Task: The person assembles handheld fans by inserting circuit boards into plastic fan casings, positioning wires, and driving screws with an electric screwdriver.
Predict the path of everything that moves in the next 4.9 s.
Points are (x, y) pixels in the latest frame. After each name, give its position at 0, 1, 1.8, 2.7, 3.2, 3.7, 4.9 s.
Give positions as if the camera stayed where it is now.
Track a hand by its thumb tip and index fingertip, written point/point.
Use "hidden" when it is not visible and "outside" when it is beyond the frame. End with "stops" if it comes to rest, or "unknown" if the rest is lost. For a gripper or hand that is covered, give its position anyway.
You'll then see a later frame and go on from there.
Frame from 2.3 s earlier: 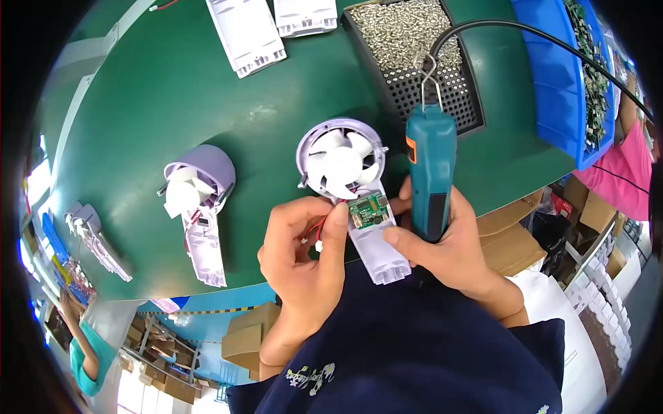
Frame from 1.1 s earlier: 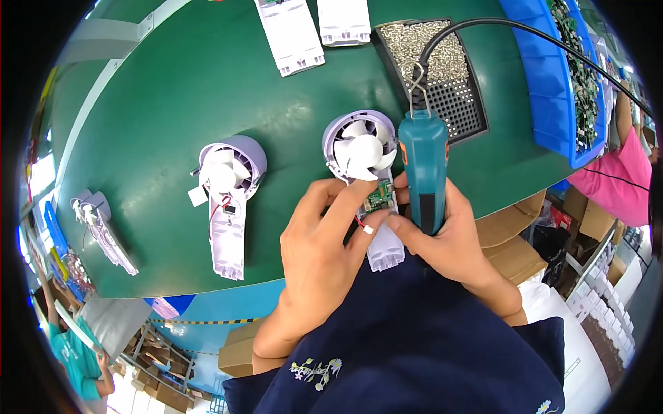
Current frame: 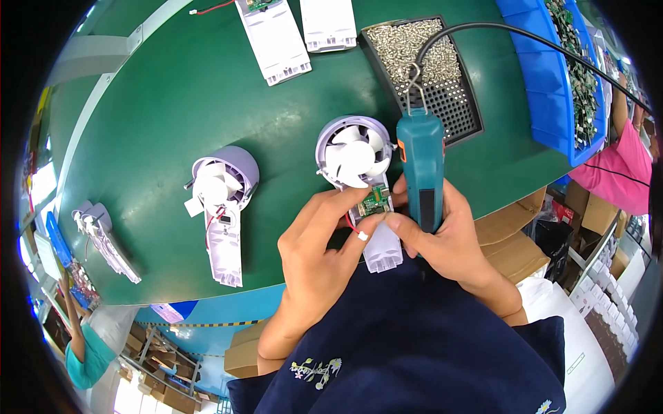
teal electric screwdriver: (422, 170) (425, 164) (425, 161) (425, 133) (413, 136) (421, 133) (599, 46)
lilac handheld fan casing: (365, 189) (362, 189) (352, 191) (357, 169) (357, 165) (359, 162) (153, 43)
left hand: (375, 216)/(360, 185) (361, 215)/(348, 189) (335, 215)/(330, 194) (342, 190)/(338, 165) (345, 186)/(338, 160) (345, 180)/(338, 156) (140, 46)/(152, 34)
right hand: (391, 218)/(396, 186) (390, 222)/(395, 193) (378, 229)/(387, 195) (385, 191)/(395, 162) (380, 185)/(388, 159) (382, 182)/(392, 157) (586, 64)/(593, 53)

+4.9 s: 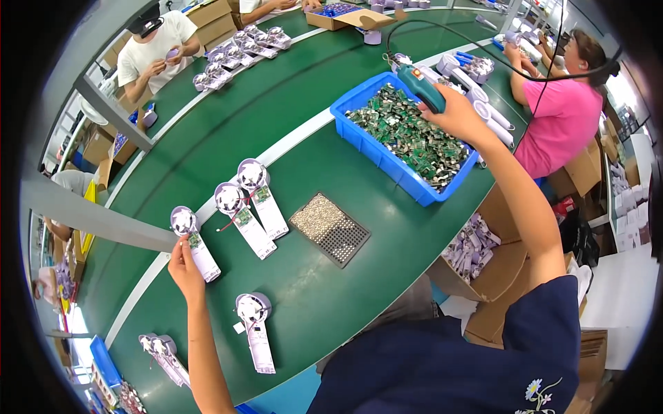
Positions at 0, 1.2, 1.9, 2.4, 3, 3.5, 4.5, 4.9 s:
teal electric screwdriver: (422, 89) (341, 257) (337, 278) (349, 277) (353, 260) (343, 272) (320, 309) (310, 315)
lilac handheld fan casing: (193, 241) (212, 243) stops
lilac handheld fan casing: (256, 329) (256, 329) (256, 329) (256, 329) (284, 322) (283, 322) (301, 322) (302, 320)
small green circuit board: hidden (333, 303) (341, 310) (342, 314) (336, 296) (328, 307) hidden hidden
left hand: (184, 241)/(188, 234) (337, 310)/(324, 308) (332, 319)/(307, 302) (337, 326)/(307, 308) (286, 337)/(275, 332) (285, 322)/(278, 318) (298, 331)/(288, 324) (298, 329)/(289, 326)
right hand: (425, 116)/(425, 99) (336, 307)/(323, 279) (341, 300)/(337, 303) (355, 313)/(340, 308) (342, 302)/(335, 286) (337, 311)/(331, 296) (337, 324)/(309, 306) (326, 329)/(301, 308)

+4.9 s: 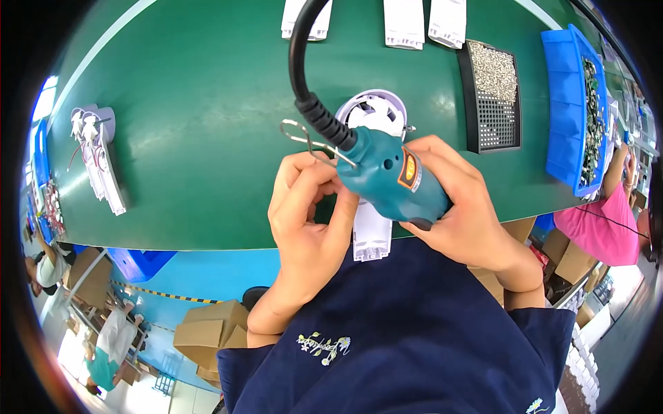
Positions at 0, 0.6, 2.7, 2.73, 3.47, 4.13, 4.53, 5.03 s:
teal electric screwdriver: (394, 178) (414, 139) (405, 118) (403, 118) (428, 160) (390, 160) (421, 127) (411, 125)
lilac handheld fan casing: (372, 176) (372, 173) (369, 165) (369, 163) (391, 156) (368, 163) stops
left hand: (350, 182)/(343, 171) (354, 173)/(350, 162) (355, 178)/(341, 166) (354, 177)/(341, 165) (377, 158)/(368, 149) (346, 167)/(343, 157) (357, 172)/(353, 153) (358, 181)/(352, 158)
right hand: (397, 213)/(393, 162) (386, 183)/(400, 156) (386, 174)/(400, 172) (387, 172)/(400, 169) (422, 176)/(425, 139) (398, 187)/(405, 142) (394, 168)/(400, 153) (384, 169)/(392, 152)

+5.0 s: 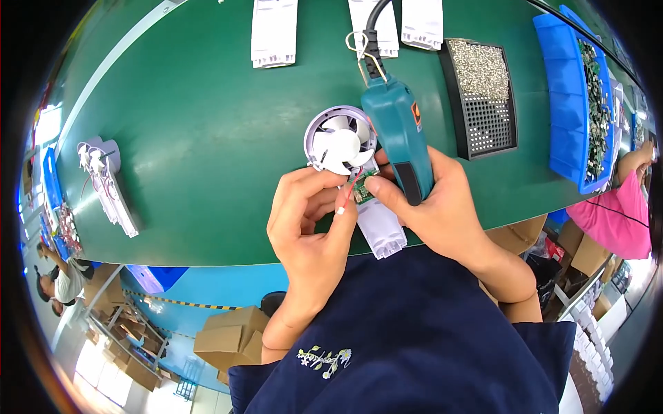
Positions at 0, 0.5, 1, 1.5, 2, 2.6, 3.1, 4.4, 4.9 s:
teal electric screwdriver: (398, 137) (390, 143) (381, 150) (386, 148) (390, 139) (405, 133) (613, 228) (583, 126) (580, 108)
lilac handheld fan casing: (358, 180) (353, 183) (350, 184) (348, 181) (350, 180) (355, 179) (387, 170) (412, 156) (412, 155)
small green circuit board: (364, 189) (360, 192) (356, 193) (359, 189) (358, 189) (361, 185) (394, 176) (418, 166) (418, 166)
left hand: (350, 197)/(340, 176) (345, 203)/(338, 185) (341, 200)/(335, 183) (340, 199)/(328, 174) (336, 191)/(330, 172) (354, 201)/(349, 173) (382, 189)/(382, 162) (409, 183)/(409, 155) (407, 184)/(407, 155)
right hand: (372, 184)/(381, 166) (369, 188)/(380, 170) (364, 193)/(382, 175) (366, 190)/(377, 174) (364, 189)/(374, 174) (386, 180)/(393, 155) (609, 291)/(619, 196) (633, 164)/(584, 86) (622, 132)/(576, 83)

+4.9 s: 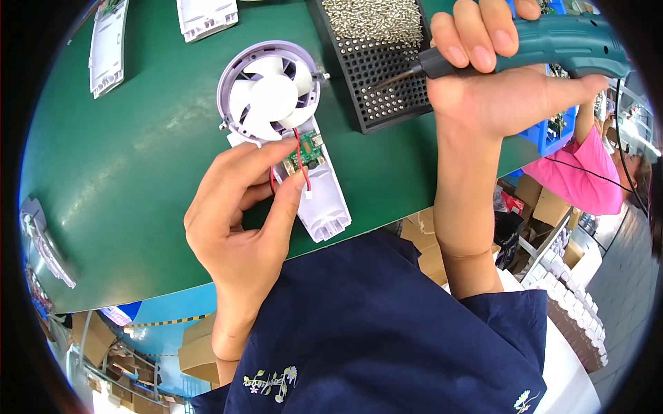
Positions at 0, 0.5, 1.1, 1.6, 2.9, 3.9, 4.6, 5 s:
teal electric screwdriver: (539, 47) (547, 59) (578, 184) (554, 307) (401, 97) (387, 105) (375, 108) (276, 81)
lilac handheld fan casing: (293, 141) (293, 143) (299, 143) (301, 141) (292, 157) (293, 168) (289, 178) (198, 181)
small green circuit board: (304, 153) (303, 155) (307, 153) (308, 152) (302, 168) (303, 176) (297, 185) (206, 181)
left hand: (296, 177)/(283, 142) (297, 176)/(285, 142) (303, 174)/(295, 143) (306, 171)/(297, 139) (299, 188)/(284, 146) (313, 194)/(291, 155) (299, 207)/(274, 170) (174, 201)/(168, 165)
right hand: (602, 82)/(530, 9) (607, 117)/(542, 23) (583, 288)/(592, 120) (548, 375)/(586, 296) (330, 185)/(329, 137) (336, 185)/(322, 154) (327, 193)/(317, 161) (243, 189)/(245, 155)

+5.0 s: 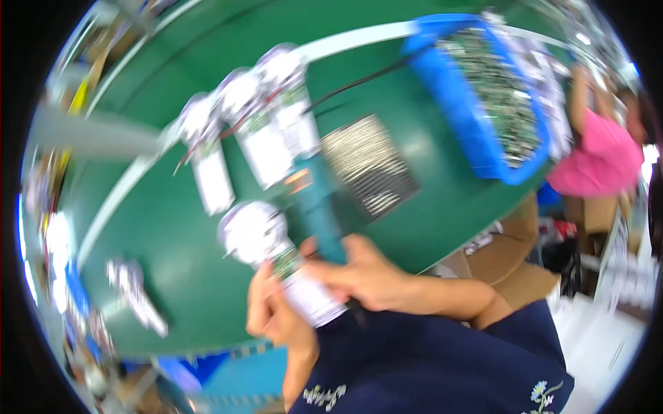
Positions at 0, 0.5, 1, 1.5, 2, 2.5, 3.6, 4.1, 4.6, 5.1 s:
teal electric screwdriver: (316, 207) (504, 51) (513, 71) (379, 158) (398, 158) (378, 152) (379, 189) (373, 183) (379, 176) (375, 173)
lilac handheld fan casing: (283, 264) (171, 177) (168, 189) stops
lilac handheld fan casing: (140, 298) (140, 298) (140, 298) (140, 298) (140, 298) (140, 298) (229, 294) (264, 279) (285, 256) (284, 250)
lilac handheld fan casing: (126, 301) (126, 301) (126, 301) (126, 301) (126, 301) (126, 301) (184, 293) (185, 302) stops
small green circuit board: (287, 264) (172, 174) (167, 185) stops
small green circuit board: hidden hidden hidden (376, 241) (372, 218) (369, 209) (370, 240) (365, 239) (373, 225) (369, 223)
left hand: (267, 277)/(261, 257) (159, 179)/(161, 167) (233, 243)/(214, 219) (356, 253)/(337, 225) (354, 246)/(332, 225) (352, 240)/(330, 215) (257, 300)/(215, 283) (290, 291)/(269, 270) (300, 265)/(291, 248) (300, 254)/(292, 240)
right hand: (308, 267)/(308, 250) (503, 85)/(507, 75) (490, 120)/(490, 106) (377, 227)/(367, 201) (386, 215)/(376, 191) (385, 208)/(368, 187) (378, 249)/(359, 214) (375, 245)/(359, 215) (379, 231)/(368, 202) (376, 230)/(366, 201)

